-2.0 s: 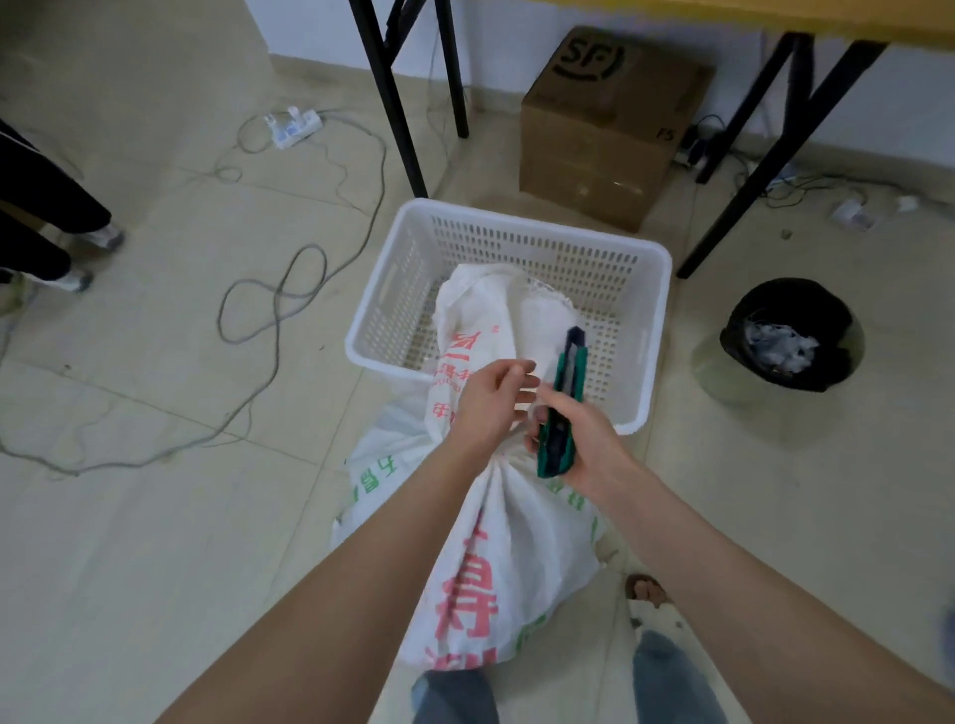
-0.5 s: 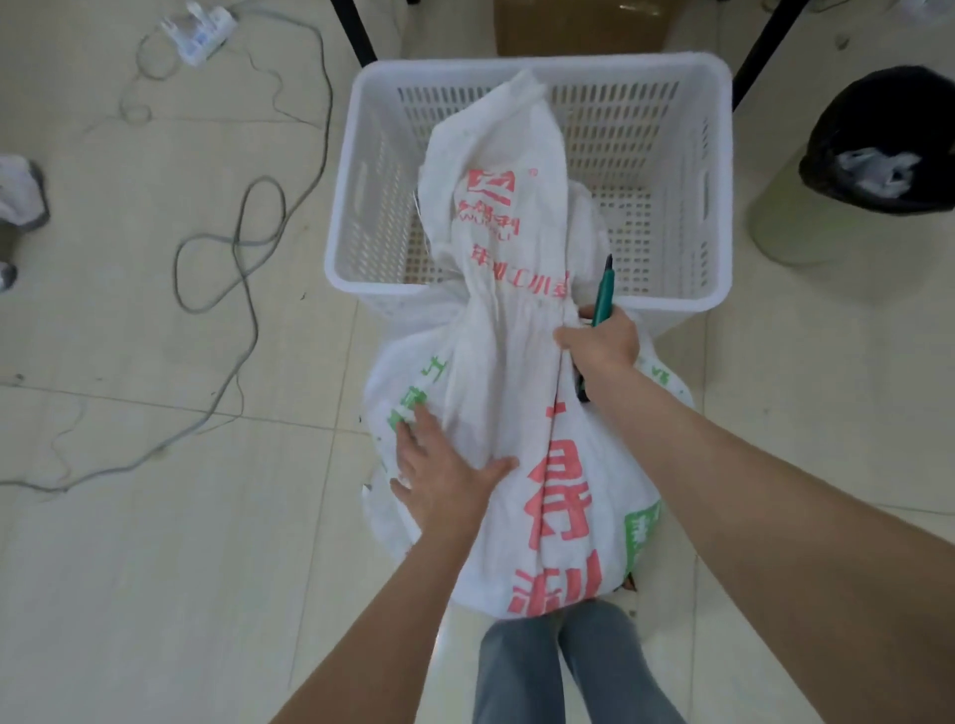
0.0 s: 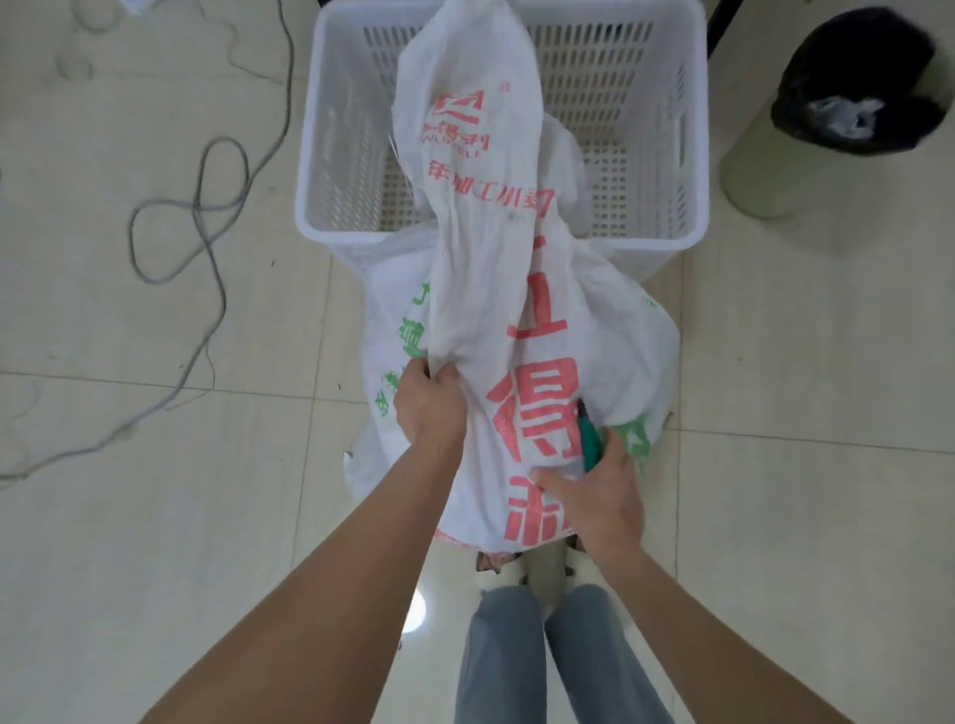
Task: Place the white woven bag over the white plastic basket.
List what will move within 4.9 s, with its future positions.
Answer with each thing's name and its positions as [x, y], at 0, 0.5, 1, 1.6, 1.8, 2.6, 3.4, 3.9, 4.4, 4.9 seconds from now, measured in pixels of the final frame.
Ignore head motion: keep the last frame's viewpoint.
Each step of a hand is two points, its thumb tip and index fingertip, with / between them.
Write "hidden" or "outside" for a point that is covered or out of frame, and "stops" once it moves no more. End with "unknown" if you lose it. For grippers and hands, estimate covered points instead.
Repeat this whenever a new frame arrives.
white woven bag with red and green print: [507, 336] [489, 341] [539, 359] [558, 308] [514, 256] outside outside outside outside outside
green and black utility knife: [591, 445] [616, 401] [655, 267] [661, 207] [640, 170] outside outside outside outside outside
left hand: [442, 366]/[447, 377] [551, 491]/[453, 390] [487, 333]/[484, 354] outside/[496, 46] outside/[482, 23] outside outside outside outside outside
right hand: [529, 464]/[595, 435] [571, 395]/[583, 412] [585, 242]/[603, 267] [603, 244]/[647, 243] [608, 179]/[614, 201] outside outside outside outside outside

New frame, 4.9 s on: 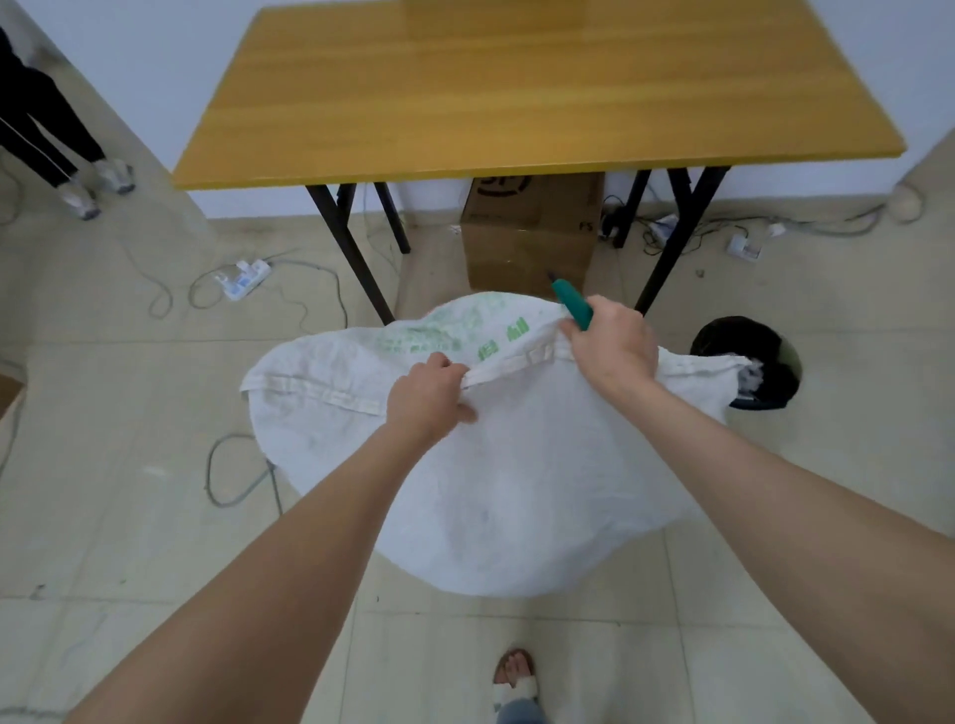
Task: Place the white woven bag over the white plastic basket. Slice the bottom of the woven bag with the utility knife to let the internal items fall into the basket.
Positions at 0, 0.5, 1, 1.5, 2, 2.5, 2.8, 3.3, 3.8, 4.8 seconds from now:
white woven bag with red and green print: [507, 440] [517, 387] [529, 357] [530, 307] [527, 278] [524, 252] [523, 258] [518, 292] [499, 320] [512, 329]
green and black utility knife: [577, 307] [582, 301] [602, 232] [621, 163] [629, 112] [641, 62] [634, 93] [607, 171] [547, 261] [565, 271]
left hand: [476, 406]/[463, 374] [477, 282]/[463, 296] [453, 293]/[435, 289] [443, 214]/[425, 229] [429, 161]/[414, 183] [417, 105]/[399, 129] [424, 144]/[404, 163] [455, 192]/[437, 221] [461, 210]/[445, 256] [505, 256]/[502, 262]
right hand: [566, 311]/[580, 309] [556, 330]/[581, 275] [603, 242]/[607, 233] [622, 180]/[630, 164] [633, 130]/[637, 118] [645, 82]/[648, 78] [621, 114]/[636, 110] [586, 185]/[615, 173] [530, 294]/[537, 244] [540, 285]/[546, 226]

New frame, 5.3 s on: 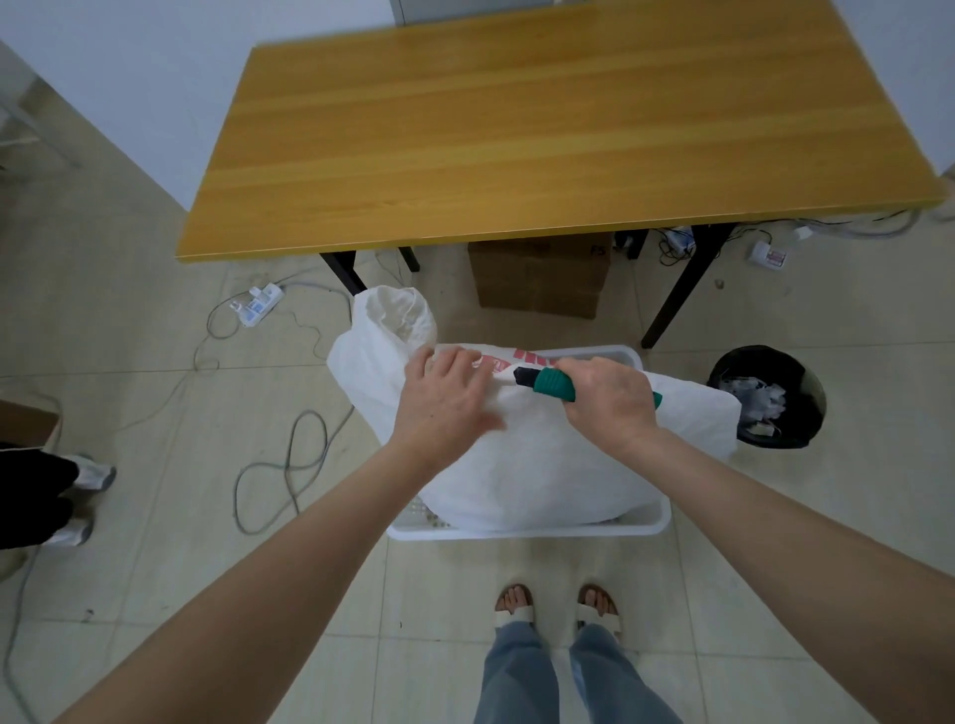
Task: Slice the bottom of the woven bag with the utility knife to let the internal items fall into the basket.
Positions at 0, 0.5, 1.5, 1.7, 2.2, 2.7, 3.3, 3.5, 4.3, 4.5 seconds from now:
green and black utility knife: [564, 385] [561, 413] [568, 421] [569, 417] [566, 400] [578, 399] [591, 400] [590, 392] [602, 344] [601, 344]
left hand: [501, 415]/[487, 359] [494, 402]/[495, 389] [493, 412]/[488, 401] [494, 411]/[489, 398] [481, 385]/[479, 383] [469, 393]/[462, 384] [460, 392]/[456, 386] [458, 387]/[451, 381] [437, 358]/[425, 355] [443, 367]/[431, 360]
right hand: [554, 390]/[552, 353] [539, 425]/[536, 371] [541, 432]/[546, 382] [560, 414]/[554, 394] [560, 393]/[556, 384] [560, 393]/[563, 372] [573, 392]/[580, 383] [573, 388]/[582, 382] [574, 345]/[587, 336] [570, 352]/[585, 326]

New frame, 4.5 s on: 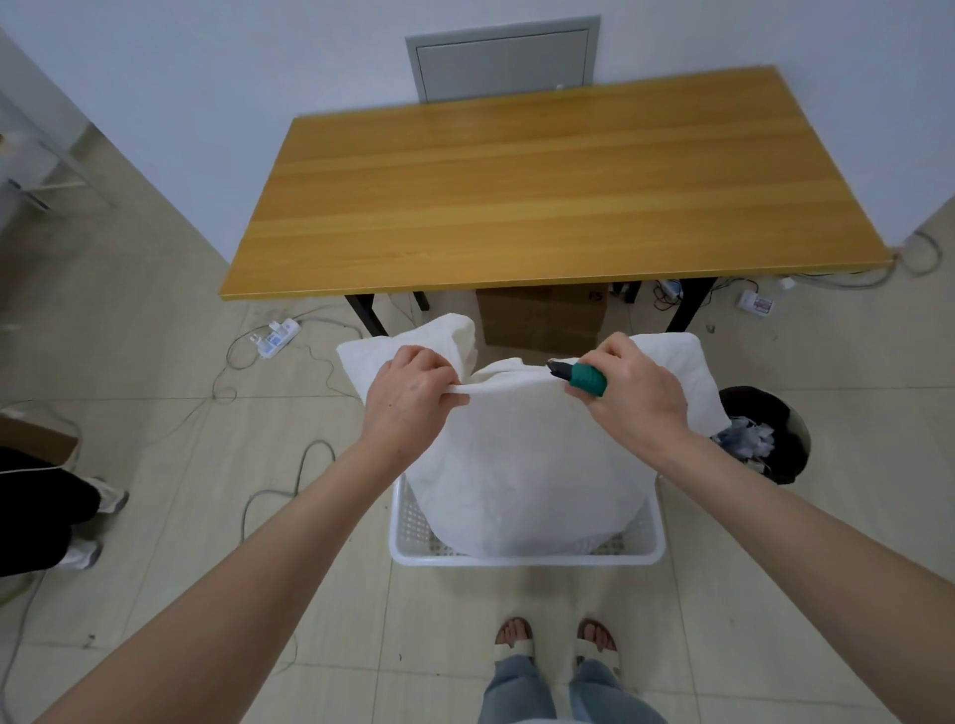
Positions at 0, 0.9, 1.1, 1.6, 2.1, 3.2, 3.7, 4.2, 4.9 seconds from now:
green and black utility knife: [591, 379] [611, 365] [605, 355] [570, 409] [564, 425] [558, 432] [572, 424] [584, 444] [603, 403]
left hand: [460, 396]/[449, 390] [453, 354]/[444, 349] [455, 354]/[445, 356] [464, 390]/[458, 406] [488, 407]/[473, 388] [483, 435]/[476, 445] [491, 426]/[485, 402] [472, 437]/[473, 449] [478, 398]/[473, 408]
right hand: [565, 385]/[578, 364] [596, 365]/[599, 348] [586, 355]/[592, 348] [534, 440]/[543, 377] [548, 429]/[554, 414] [532, 461]/[532, 413] [550, 427]/[559, 441] [560, 455]/[565, 431] [582, 400]/[585, 397]

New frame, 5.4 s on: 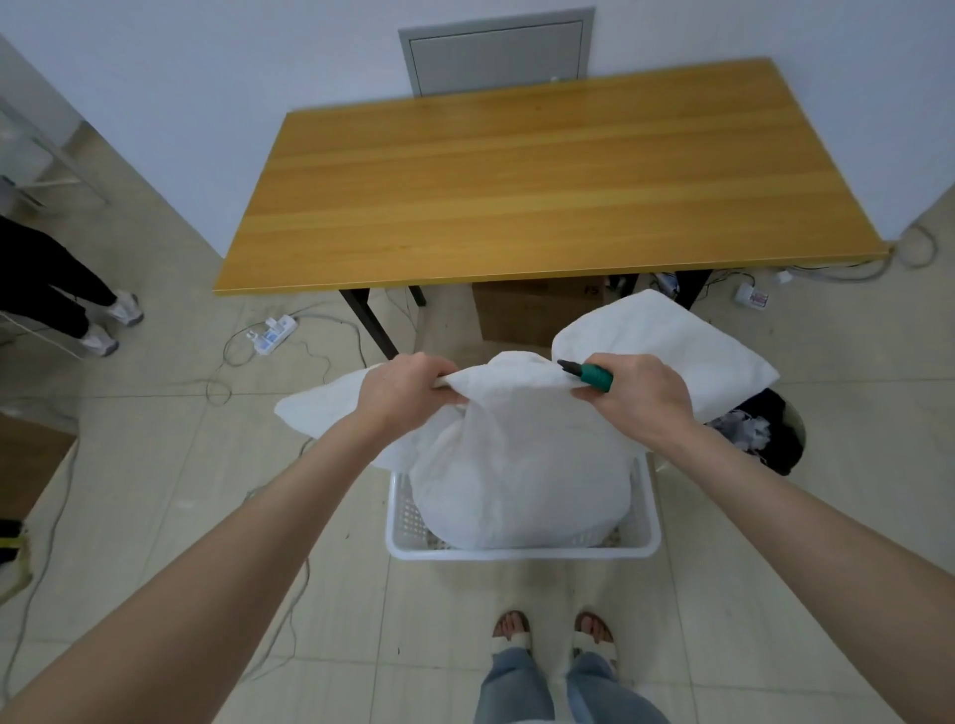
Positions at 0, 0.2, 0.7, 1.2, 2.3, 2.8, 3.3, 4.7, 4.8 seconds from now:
white woven bag with red and green print: [522, 436] [523, 443] [530, 455] [523, 455] [524, 453] [520, 450] [524, 448] [520, 421] [522, 421]
green and black utility knife: [598, 378] [599, 372] [601, 383] [571, 427] [584, 425] [596, 402] [596, 384] [608, 326] [609, 324]
left hand: [467, 386]/[457, 390] [469, 388]/[454, 368] [469, 416]/[468, 427] [467, 410]/[467, 428] [483, 426]/[471, 423] [480, 415]/[465, 410] [476, 401]/[456, 396] [446, 381]/[429, 317] [442, 366]/[428, 329]
right hand: [575, 376]/[579, 366] [573, 379]/[580, 371] [573, 395]/[592, 384] [555, 455]/[554, 407] [567, 429]/[571, 410] [573, 404]/[580, 390] [576, 384]/[581, 369] [579, 337]/[585, 319] [581, 338]/[588, 316]

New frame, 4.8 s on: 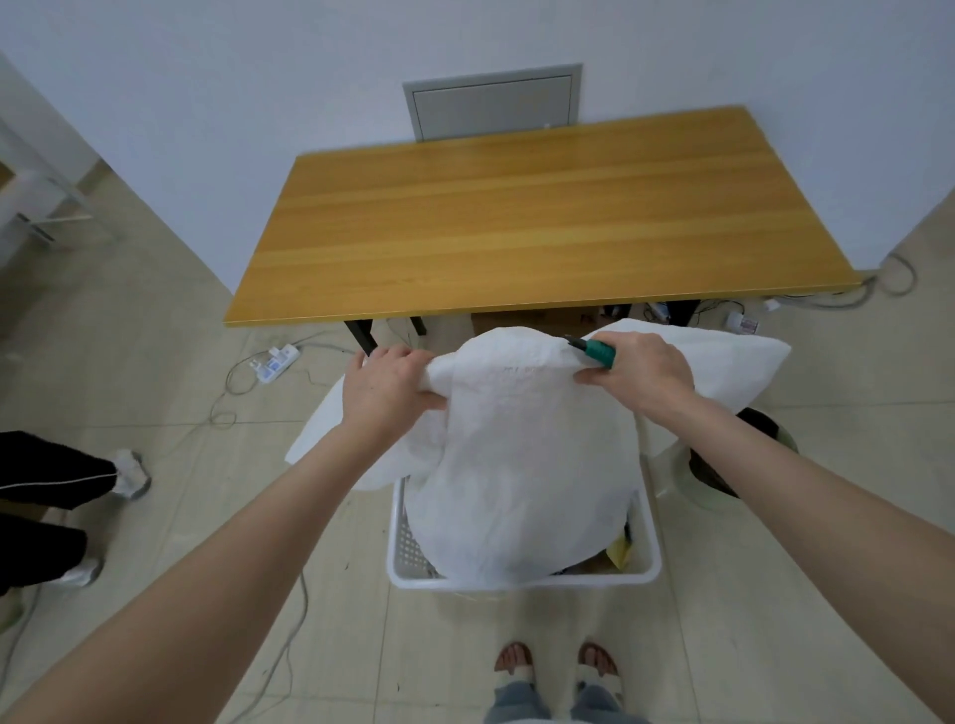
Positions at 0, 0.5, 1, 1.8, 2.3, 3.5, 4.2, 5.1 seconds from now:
white woven bag with red and green print: [522, 445] [520, 463] [502, 468] [513, 465] [511, 471] [522, 430] stops
green and black utility knife: [601, 352] [590, 384] [562, 426] [567, 407] [584, 416] [611, 341] [616, 297] [623, 237]
left hand: [446, 393]/[434, 359] [446, 387]/[441, 406] [450, 389]/[451, 418] [459, 424]/[450, 420] [440, 404]/[444, 409] [420, 354]/[423, 356] [404, 322]/[401, 329] [384, 268]/[379, 271]
right hand: [576, 366]/[582, 345] [556, 382]/[574, 396] [540, 461]/[545, 400] [552, 419]/[558, 420] [573, 416]/[573, 408] [600, 344]/[601, 340] [599, 303]/[615, 304] [602, 248]/[615, 243]

